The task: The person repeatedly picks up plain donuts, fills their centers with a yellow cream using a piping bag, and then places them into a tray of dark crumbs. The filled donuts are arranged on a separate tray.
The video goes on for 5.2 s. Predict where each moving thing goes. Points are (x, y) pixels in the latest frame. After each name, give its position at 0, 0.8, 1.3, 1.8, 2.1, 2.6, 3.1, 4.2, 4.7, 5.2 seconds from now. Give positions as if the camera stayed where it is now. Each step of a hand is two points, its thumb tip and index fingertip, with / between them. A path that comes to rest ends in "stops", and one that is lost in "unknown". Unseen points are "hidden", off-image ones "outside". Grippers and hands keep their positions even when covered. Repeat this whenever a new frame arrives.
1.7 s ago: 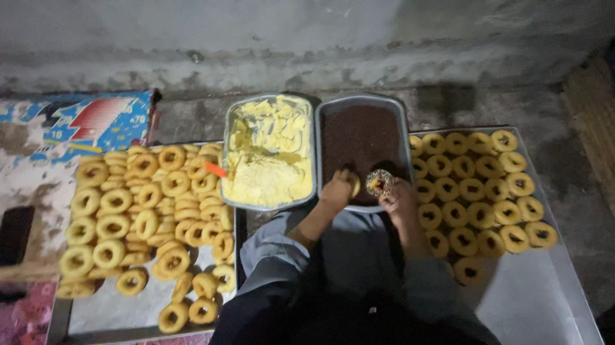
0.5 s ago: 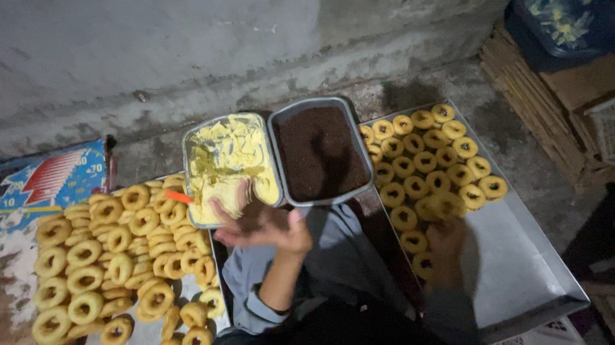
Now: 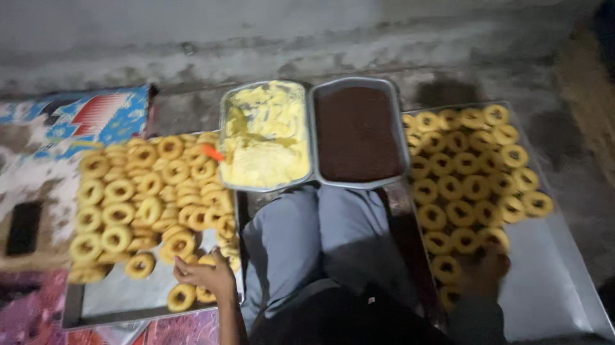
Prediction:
golden ring donut: (180, 245) (180, 245) (199, 216) (272, 209) (265, 222) (263, 221) (241, 168) (238, 202) (271, 192) (260, 180)
golden ring donut: (168, 255) (168, 255) (186, 214) (247, 233) (251, 231) (252, 234) (236, 220) (248, 218) (261, 208) (250, 216)
left hand: (216, 247)/(174, 257) (196, 234)/(160, 244) (204, 213)/(192, 222) (234, 223)/(238, 219) (241, 223)/(248, 216) (255, 234)/(255, 218) (223, 215)/(240, 209) (240, 212)/(249, 202) (253, 210)/(261, 199) (241, 219)/(249, 209)
right hand: (491, 238)/(499, 238) (384, 187)/(397, 178) (262, 246)/(252, 236) (288, 202)/(282, 196) (275, 211)/(271, 200) (265, 217)/(263, 206) (248, 185)/(243, 173) (253, 210)/(247, 199) (280, 206)/(274, 194) (264, 192)/(260, 182)

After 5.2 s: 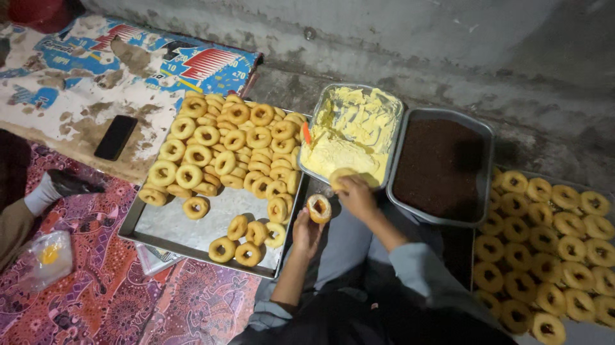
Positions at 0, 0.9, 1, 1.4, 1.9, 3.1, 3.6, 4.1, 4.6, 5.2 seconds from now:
golden ring donut: (344, 179) (450, 197) (454, 201) (454, 197) (468, 198) (589, 336) stops
golden ring donut: (318, 208) (428, 184) (437, 186) (426, 187) (462, 202) hidden hidden hidden hidden hidden
golden ring donut: (277, 209) (277, 209) (277, 209) (277, 209) (277, 209) (277, 209) (293, 215) (313, 221) (333, 231) (342, 166)
golden ring donut: hidden hidden hidden hidden hidden hidden hidden (306, 235) (324, 236) (311, 208)
left hand: (305, 208)/(314, 201) (422, 190)/(422, 186) (430, 191)/(432, 184) (415, 182)/(420, 182) (446, 189)/(451, 190) (257, 202)/(252, 197) (280, 198)/(270, 197) (301, 229)/(297, 214) (312, 223)/(317, 215) (299, 201)/(310, 192)
right hand: (337, 192)/(337, 181) (455, 198)/(458, 193) (473, 199)/(469, 197) (468, 204)/(467, 194) (489, 207)/(482, 202) (515, 280)/(532, 281) (396, 248)/(402, 235) (365, 242)/(365, 228) (340, 240)/(339, 219) (337, 176)/(336, 167)

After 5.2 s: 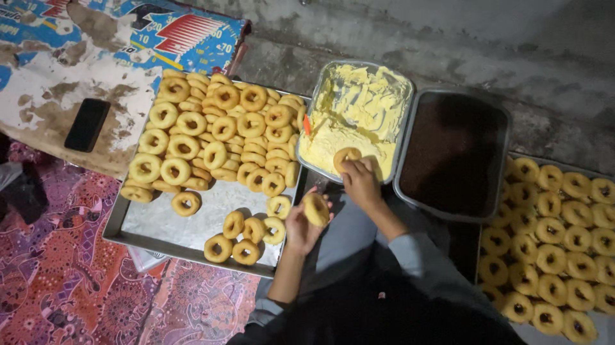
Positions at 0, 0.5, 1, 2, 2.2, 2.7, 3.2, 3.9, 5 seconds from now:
golden ring donut: (348, 160) (316, 186) (322, 193) (372, 203) (398, 207) (456, 188) (472, 184) (564, 270) outside
golden ring donut: (315, 209) (307, 197) (314, 202) (359, 215) (368, 208) (433, 187) (448, 181) hidden hidden
left hand: (303, 202)/(314, 190) (291, 193)/(309, 186) (303, 195)/(317, 189) (350, 208)/(365, 205) (356, 204)/(370, 202) (433, 185)/(432, 187) (435, 173)/(446, 174) (431, 184)/(432, 181) (327, 209)/(323, 203)
right hand: (343, 172)/(343, 163) (323, 198)/(322, 187) (330, 203)/(328, 192) (382, 225)/(380, 215) (401, 225)/(402, 215) (464, 194)/(467, 188) (476, 197)/(485, 188) (575, 283)/(574, 276) outside

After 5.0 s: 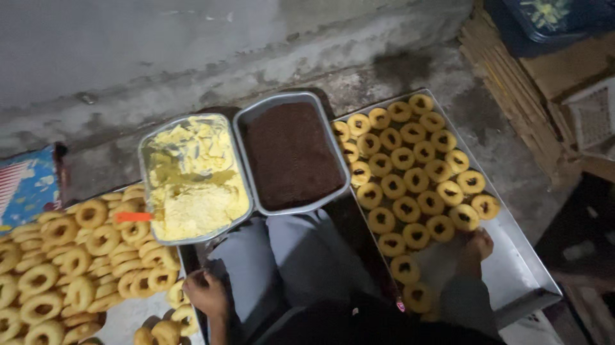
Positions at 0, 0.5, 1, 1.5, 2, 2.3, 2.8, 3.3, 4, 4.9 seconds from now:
golden ring donut: hidden hidden hidden (178, 276) (227, 266) (207, 281) (177, 250) (183, 259) (227, 231) (320, 170)
golden ring donut: hidden hidden hidden (161, 288) (219, 282) (209, 289) (191, 261) (194, 263) (219, 247) (278, 169)
left hand: (209, 274)/(202, 272) (160, 300)/(144, 309) (167, 276)/(129, 290) (168, 282)/(153, 295) (198, 280)/(212, 272) (189, 287)/(207, 274) (174, 265)/(184, 250) (174, 266)/(188, 248) (205, 253)/(215, 240) (275, 175)/(279, 173)
right hand: (485, 219)/(477, 219) (403, 225)/(413, 217) (281, 283)/(278, 259) (247, 300)/(231, 285) (236, 278)/(234, 265) (214, 288)/(208, 276) (182, 258)/(174, 250) (193, 263)/(181, 256) (231, 248)/(219, 241) (328, 168)/(324, 166)

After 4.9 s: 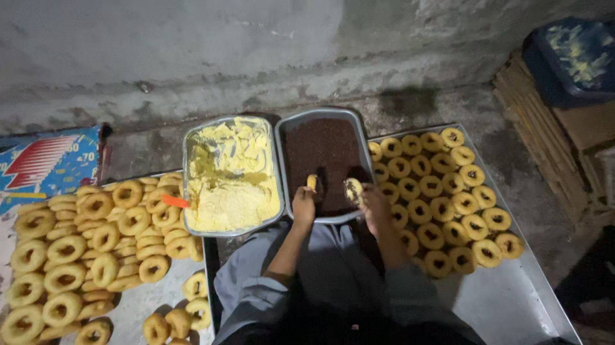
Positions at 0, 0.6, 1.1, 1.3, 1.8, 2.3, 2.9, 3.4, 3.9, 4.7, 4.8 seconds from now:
golden ring donut: (354, 192) (360, 193) (487, 325) (470, 342) (458, 297) (454, 301) stops
golden ring donut: (312, 184) (349, 198) hidden hidden hidden hidden hidden hidden hidden hidden hidden
golden ring donut: (178, 322) (178, 322) (178, 322) (178, 322) (178, 322) (178, 322) (176, 321) (246, 300) (234, 290) (265, 219) (283, 221)
golden ring donut: (156, 329) (156, 329) (156, 329) (156, 329) (156, 329) (156, 329) (152, 329) (256, 326) (228, 300) (208, 262) (203, 250)
left hand: (309, 190)/(312, 188) (327, 199)/(328, 193) (315, 276)/(316, 263) (318, 280)/(319, 266) (317, 283)/(319, 271) (283, 294)/(283, 288) (190, 334)/(161, 324) (229, 316)/(241, 306) (214, 301)/(214, 289) (195, 263)/(197, 258) (208, 255)/(196, 253)
right hand: (362, 191)/(358, 188) (362, 197)/(363, 186) (488, 318)/(488, 316) (478, 343)/(476, 336) (462, 299)/(459, 295) (450, 278)/(446, 280) (385, 276)/(389, 267) (248, 304)/(244, 287) (234, 308)/(234, 291) (263, 227)/(265, 217) (285, 228)/(287, 218)

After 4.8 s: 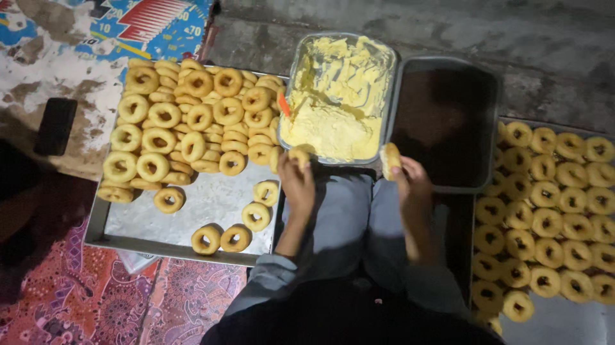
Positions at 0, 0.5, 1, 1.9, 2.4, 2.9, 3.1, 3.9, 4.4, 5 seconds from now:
golden ring donut: (389, 161) (411, 178) (336, 147) (368, 180) (455, 155) (463, 153) (447, 146) outside (528, 338) hidden
golden ring donut: (299, 159) (369, 184) (306, 188) (349, 189) (425, 151) (430, 151) (434, 154) hidden hidden hidden
left hand: (306, 165)/(295, 159) (362, 183)/(366, 177) (287, 193)/(301, 180) (335, 188)/(348, 180) (424, 162)/(420, 155) (414, 151)/(426, 147) (423, 150)/(438, 144) (352, 190)/(357, 188) (345, 194)/(353, 192) (245, 220)/(230, 220)
right hand: (396, 169)/(398, 160) (410, 190)/(420, 181) (331, 162)/(331, 151) (375, 198)/(377, 188) (464, 161)/(464, 155) (468, 169)/(473, 157) (461, 157)/(481, 139) outside outside (503, 245)/(517, 241)

